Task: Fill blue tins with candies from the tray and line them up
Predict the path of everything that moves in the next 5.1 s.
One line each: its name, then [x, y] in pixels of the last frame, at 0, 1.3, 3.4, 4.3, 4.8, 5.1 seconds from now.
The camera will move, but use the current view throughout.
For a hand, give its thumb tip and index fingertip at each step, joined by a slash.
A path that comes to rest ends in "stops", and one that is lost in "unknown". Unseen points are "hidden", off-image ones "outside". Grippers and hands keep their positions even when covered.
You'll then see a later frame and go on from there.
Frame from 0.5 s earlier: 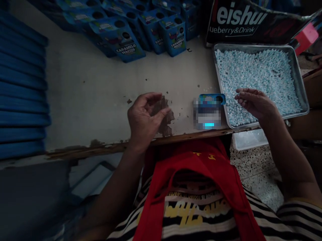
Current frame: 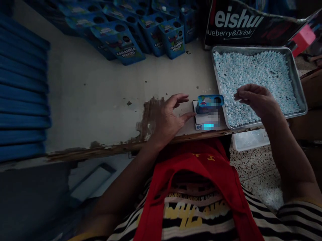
blue candy tin: [210, 103] [222, 87] hidden hidden hidden hidden
blue candy tin: hidden hidden [94, 9] [210, 108] stops
left hand: [195, 113]/[188, 96] [210, 87]/[220, 77] [90, 5]/outside [175, 114]/[170, 100] [179, 111]/[176, 93] [180, 117]/[176, 95]
right hand: [236, 94]/[238, 92] [233, 84]/[233, 84] [247, 69]/[248, 64] [245, 89]/[249, 93] [242, 101]/[245, 100] [245, 105]/[246, 100]

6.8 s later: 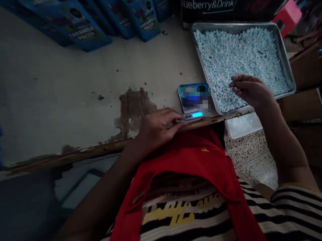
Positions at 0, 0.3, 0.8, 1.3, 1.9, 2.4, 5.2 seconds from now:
blue candy tin: [75, 25] [75, 25] [75, 25] [75, 25] [75, 25] [75, 25] [83, 22]
left hand: [186, 122]/[186, 123] [186, 137]/[189, 136] [181, 133]/[175, 125] [132, 95]/[124, 78] [143, 96]/[145, 92] [144, 97]/[147, 91] [71, 10]/outside
right hand: [230, 84]/[234, 80] [229, 84]/[231, 83] [236, 83]/[237, 85] [229, 81]/[229, 73] [227, 75]/[227, 71] [211, 72]/[217, 73] [234, 57]/[236, 56]

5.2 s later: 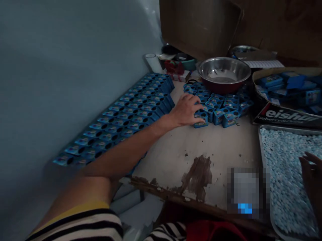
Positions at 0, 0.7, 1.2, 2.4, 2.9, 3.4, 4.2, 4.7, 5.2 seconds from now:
blue candy tin: [201, 118] [199, 121] [255, 187] [254, 188] [254, 188] [262, 179] [267, 148] [246, 181] [248, 180]
left hand: [200, 117]/[199, 107] [204, 126]/[198, 124] [258, 188]/[259, 192] [226, 174]/[226, 166] [231, 182]/[228, 166] [252, 171]/[257, 165] [262, 152]/[255, 136] [243, 191]/[234, 164] [208, 174]/[203, 160]
right hand: [299, 158]/[301, 156] [306, 171]/[307, 165] [281, 190]/[282, 182] [292, 185]/[298, 177] [285, 183]/[289, 180] [284, 169]/[286, 169] [288, 155]/[290, 154] [293, 160]/[288, 159] [286, 181]/[283, 176]

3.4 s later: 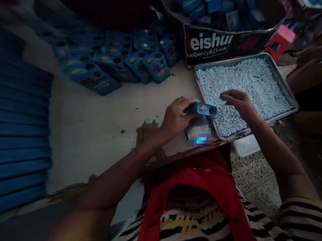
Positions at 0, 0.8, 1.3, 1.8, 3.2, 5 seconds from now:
blue candy tin: [201, 110] [200, 81] [192, 120] [194, 118] [194, 117] [196, 121]
left hand: [197, 110]/[199, 103] [200, 89]/[189, 76] [193, 129]/[180, 112] [151, 132]/[138, 122] [195, 128]/[186, 119] [195, 127]/[187, 115]
right hand: [218, 95]/[221, 96] [223, 86]/[223, 83] [223, 85]/[222, 87] [227, 108]/[225, 105] [223, 108]/[225, 105] [219, 101]/[223, 103]

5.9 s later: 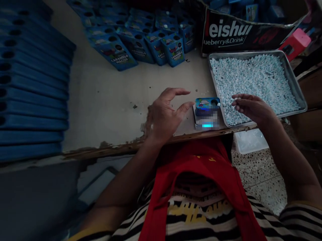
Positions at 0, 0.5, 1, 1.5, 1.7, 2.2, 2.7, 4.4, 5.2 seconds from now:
blue candy tin: [207, 106] [211, 102] [205, 106] [207, 105] [207, 105] [207, 105] [207, 104] [218, 94] outside
left hand: [191, 101]/[188, 93] [222, 106]/[221, 101] [210, 119]/[206, 89] [199, 116]/[193, 92] [197, 113]/[190, 88] [204, 114]/[201, 90] [206, 112]/[208, 95] [215, 93]/[222, 90] outside
right hand: [232, 100]/[233, 97] [235, 104]/[235, 102] [231, 99]/[227, 92] [234, 91]/[233, 89] [239, 95]/[239, 92] [235, 96]/[236, 92] [228, 104]/[225, 100] [228, 95]/[229, 92] unknown

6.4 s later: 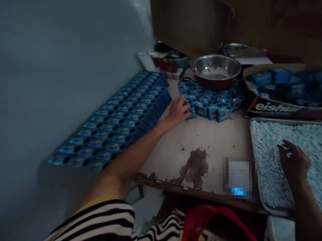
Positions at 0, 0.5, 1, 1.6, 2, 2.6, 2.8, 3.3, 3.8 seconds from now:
blue candy tin: [188, 110] [241, 165] [244, 172] [244, 172] [244, 172] [264, 158] [283, 153] [254, 145] [242, 170]
left hand: [193, 114]/[188, 112] [236, 163]/[237, 163] [230, 167]/[228, 160] [220, 161]/[218, 153] [223, 174]/[225, 150] [254, 150]/[261, 149] [272, 146]/[278, 148] [252, 149]/[242, 138] [239, 174]/[232, 155]
right hand: [278, 145]/[279, 140] [287, 146]/[289, 142] [275, 170]/[276, 162] [284, 170]/[285, 165] [270, 176]/[273, 174] [277, 148]/[272, 154] [277, 145]/[273, 148] [272, 151]/[272, 149] [268, 162]/[270, 158]

